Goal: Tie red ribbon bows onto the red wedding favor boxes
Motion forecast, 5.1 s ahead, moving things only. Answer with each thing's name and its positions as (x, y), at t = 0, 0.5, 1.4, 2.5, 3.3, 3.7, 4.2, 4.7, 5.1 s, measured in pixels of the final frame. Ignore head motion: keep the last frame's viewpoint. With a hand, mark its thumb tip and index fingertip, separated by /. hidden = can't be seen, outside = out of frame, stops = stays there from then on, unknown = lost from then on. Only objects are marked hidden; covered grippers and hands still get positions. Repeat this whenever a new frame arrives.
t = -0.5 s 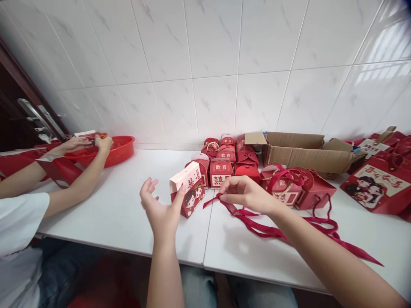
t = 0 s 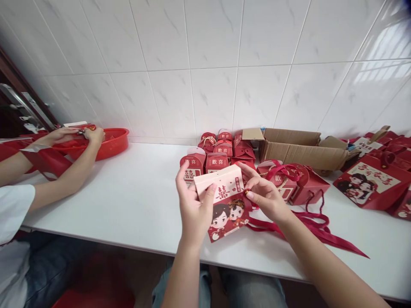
red gift box with cream flap and cartoon couple: (224, 205) (230, 208) (232, 210) (228, 214) (216, 206) (223, 210) (236, 208) (240, 208) (240, 210)
dark red handle strap: hidden hidden hidden (233, 199) (236, 189) (246, 189) (266, 183) (258, 188) (263, 188)
left hand: (215, 183)/(187, 163) (222, 187)/(221, 187) (229, 192)/(227, 195) (234, 202)/(220, 203) (212, 188)/(202, 195) (225, 196)/(218, 196) (238, 209)/(234, 211) (247, 213)/(244, 214) (240, 206)/(236, 208)
right hand: (247, 193)/(248, 193) (238, 195)/(238, 195) (238, 197)/(238, 197) (242, 202)/(240, 192) (254, 187)/(253, 187) (272, 180)/(271, 179) (275, 174)/(281, 173) (260, 184)/(258, 181) (257, 180)/(253, 175)

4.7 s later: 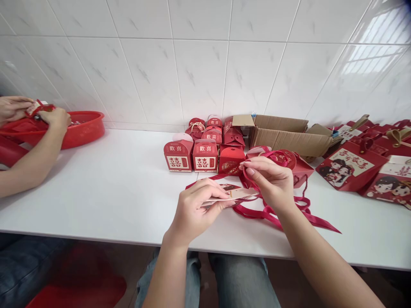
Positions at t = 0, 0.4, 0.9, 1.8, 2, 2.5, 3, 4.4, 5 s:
red gift box with cream flap and cartoon couple: (226, 197) (228, 198) (232, 197) (232, 201) (232, 201) (231, 200) (226, 199) (367, 192) (367, 192)
dark red handle strap: (245, 175) (250, 175) (247, 186) (245, 189) (245, 189) (242, 184) (236, 182) outside outside
left hand: (232, 201)/(229, 203) (226, 194)/(222, 197) (233, 196)/(228, 197) (230, 195)/(228, 196) (231, 196)/(228, 197) (229, 192)/(224, 191) (227, 190)/(226, 190) (226, 187)/(220, 188) (256, 211)/(243, 190)
right hand: (248, 171)/(245, 167) (245, 167)/(240, 162) (235, 185)/(234, 193) (238, 198)/(229, 188) (240, 196)/(229, 182) (234, 189)/(232, 188) (232, 189)/(235, 188) (370, 217)/(408, 221) (329, 225)/(333, 225)

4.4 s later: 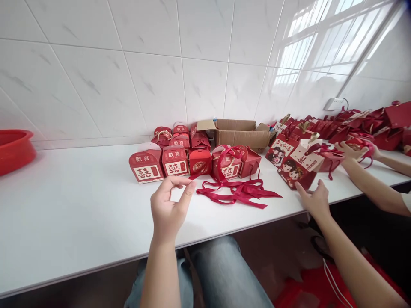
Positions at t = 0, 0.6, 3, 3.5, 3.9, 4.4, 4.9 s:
left hand: (193, 183)/(189, 185) (225, 200)/(214, 186) unknown
right hand: (295, 183)/(313, 180) (275, 196)/(278, 195) unknown

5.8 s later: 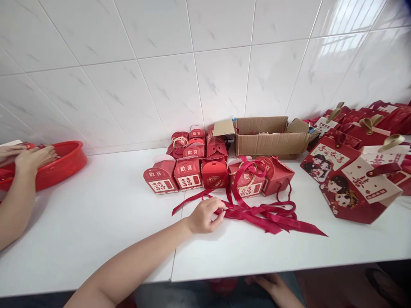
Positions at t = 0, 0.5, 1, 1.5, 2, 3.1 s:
left hand: (223, 214)/(227, 214) (221, 212)/(225, 211) (221, 212)/(226, 210) (224, 217)/(230, 208) (225, 217)/(232, 217) (225, 208)/(232, 206)
right hand: (253, 272)/(248, 282) (253, 272)/(250, 285) (249, 279)/(245, 280) (261, 266)/(256, 267) unknown

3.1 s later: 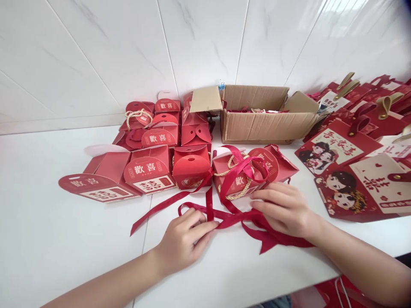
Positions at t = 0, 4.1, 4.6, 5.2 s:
red favor box with gold rope handles: (235, 175) (232, 206) (230, 204) (227, 212)
red satin ribbon: (240, 165) (255, 184) (273, 135) (267, 207)
left hand: (209, 228)/(218, 225) (216, 184)/(225, 198) unknown
right hand: (262, 207)/(252, 209) (235, 191)/(241, 194) (272, 149)/(274, 157) (273, 189)/(277, 192)

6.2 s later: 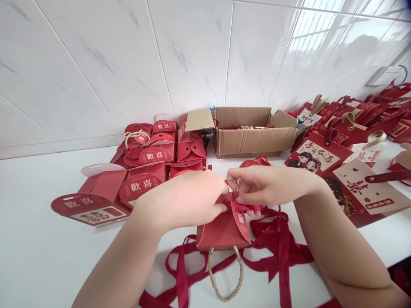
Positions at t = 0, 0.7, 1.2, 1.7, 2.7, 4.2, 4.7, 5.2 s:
red satin ribbon: (245, 207) (233, 175) (263, 181) (300, 189) (228, 207) (160, 175) (165, 193) (175, 181)
left hand: (217, 204)/(208, 213) (210, 175)/(202, 189) (214, 212)/(183, 216) (203, 216)/(178, 222) (195, 207)/(191, 214) unknown
right hand: (240, 202)/(238, 196) (242, 171)/(242, 181) unknown

